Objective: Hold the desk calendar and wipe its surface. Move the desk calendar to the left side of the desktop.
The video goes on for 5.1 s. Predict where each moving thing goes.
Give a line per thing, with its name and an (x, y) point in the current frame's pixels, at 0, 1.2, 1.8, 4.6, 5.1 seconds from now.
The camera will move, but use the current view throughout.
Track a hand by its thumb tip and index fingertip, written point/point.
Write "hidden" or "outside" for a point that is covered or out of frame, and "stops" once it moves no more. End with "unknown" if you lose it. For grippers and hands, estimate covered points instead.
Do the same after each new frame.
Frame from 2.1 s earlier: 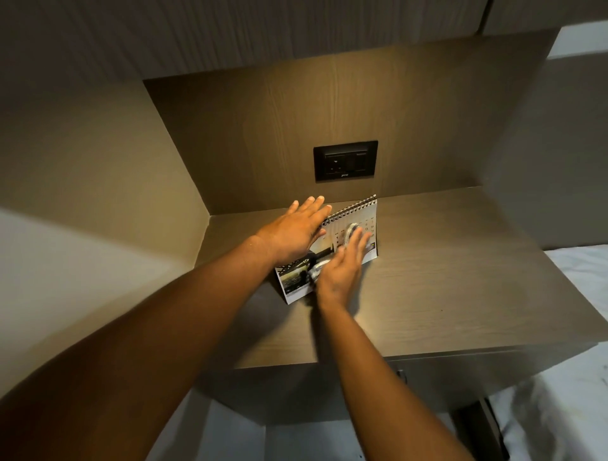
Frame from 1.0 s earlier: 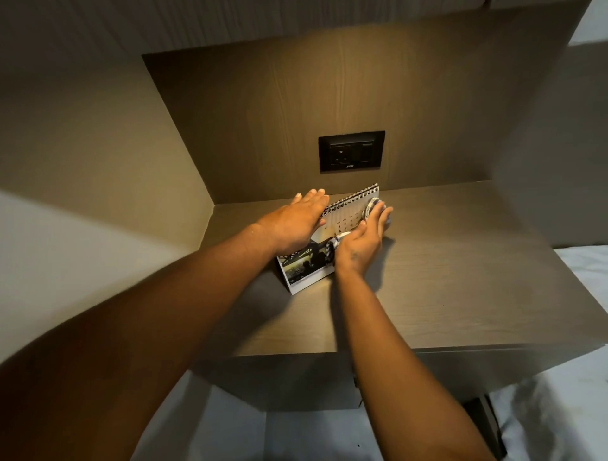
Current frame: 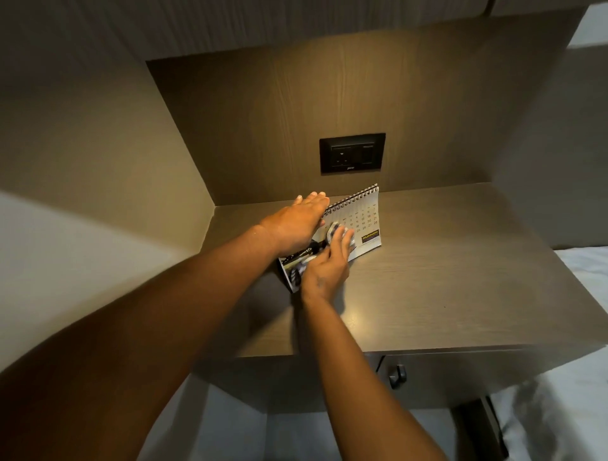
spiral-bound desk calendar: (330, 238) (331, 236) (329, 236) (249, 225) (245, 223)
black and white checkered rag: (318, 252) (325, 251) (305, 263) (358, 304) (358, 304)
left hand: (322, 220)/(327, 194) (321, 218)/(328, 192) (320, 219)/(327, 193) (190, 198)/(186, 204) (195, 191)/(195, 212)
right hand: (329, 249)/(343, 227) (343, 248)/(356, 233) (319, 257)/(331, 236) unknown

